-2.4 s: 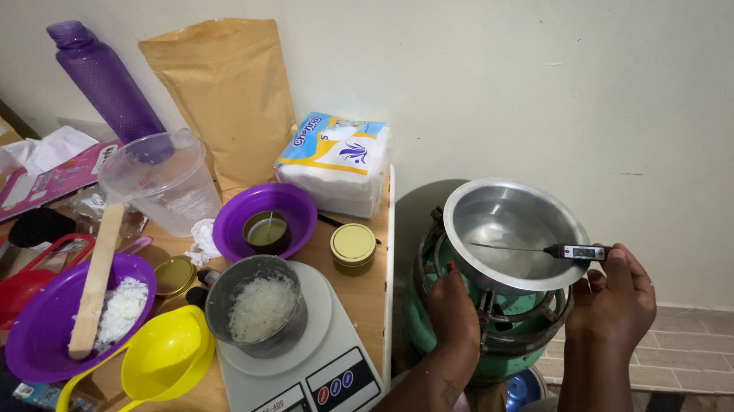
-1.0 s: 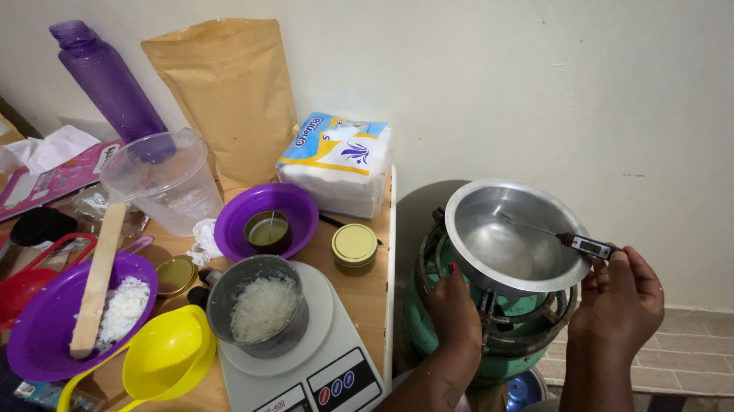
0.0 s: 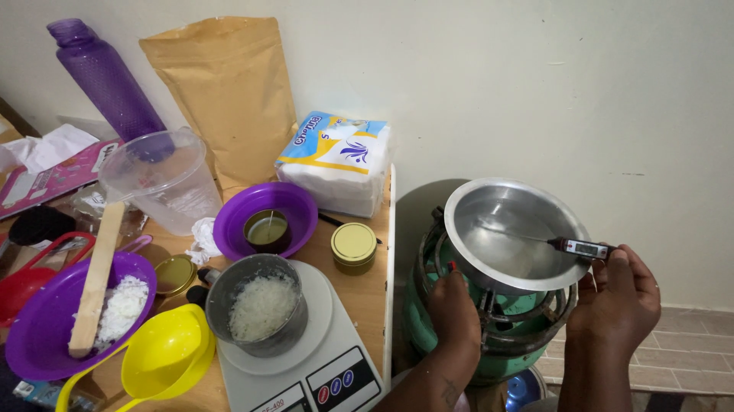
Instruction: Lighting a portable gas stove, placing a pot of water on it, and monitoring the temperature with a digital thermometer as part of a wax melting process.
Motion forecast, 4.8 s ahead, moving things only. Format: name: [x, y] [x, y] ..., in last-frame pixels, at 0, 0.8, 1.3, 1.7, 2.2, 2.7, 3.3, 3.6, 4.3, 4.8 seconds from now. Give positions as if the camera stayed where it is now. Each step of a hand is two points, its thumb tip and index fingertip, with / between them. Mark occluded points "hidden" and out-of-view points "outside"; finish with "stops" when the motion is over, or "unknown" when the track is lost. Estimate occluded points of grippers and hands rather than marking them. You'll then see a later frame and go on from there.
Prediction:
left hand: [456, 279]/[460, 292] [488, 268]/[482, 283] stops

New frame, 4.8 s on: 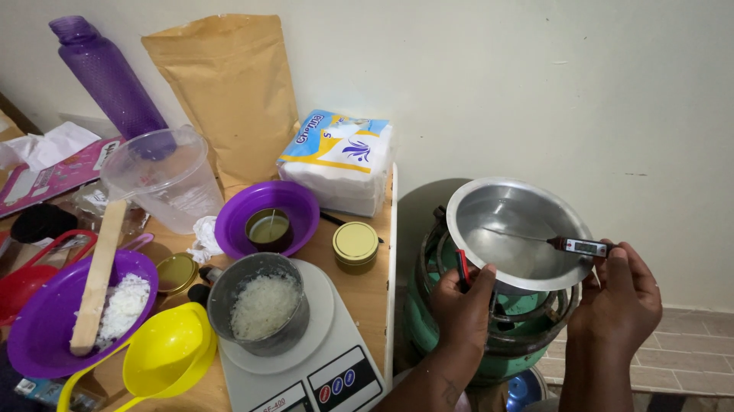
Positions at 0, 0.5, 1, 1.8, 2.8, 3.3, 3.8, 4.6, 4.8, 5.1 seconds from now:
digital probe thermometer: [577, 246] [581, 240] [578, 243] [577, 253] [578, 247] [583, 258] [592, 258] [565, 240] [571, 243] [585, 248]
right hand: [615, 252]/[623, 246] [613, 252]/[624, 249] [615, 252]/[622, 247] [618, 254]/[623, 247] [617, 253]/[624, 248] [623, 252]/[622, 247] [634, 253]/[637, 247] [601, 246]/[606, 235] [609, 246]/[616, 238] [632, 254]/[629, 250]

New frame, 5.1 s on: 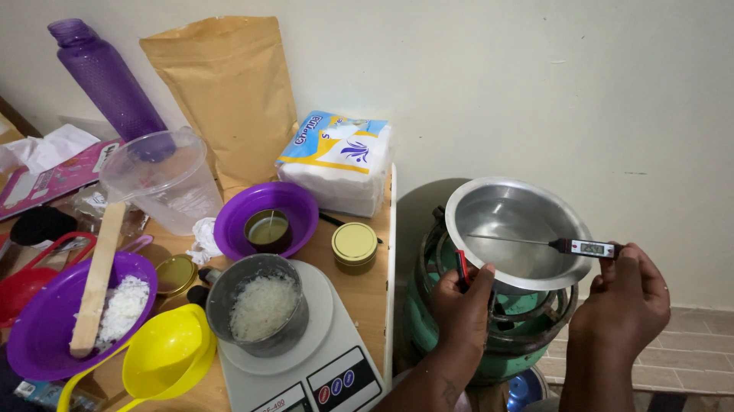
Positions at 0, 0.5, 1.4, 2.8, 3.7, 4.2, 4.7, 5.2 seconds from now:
right hand: [630, 253]/[628, 249] [630, 262]/[639, 253] [618, 252]/[618, 245] stops

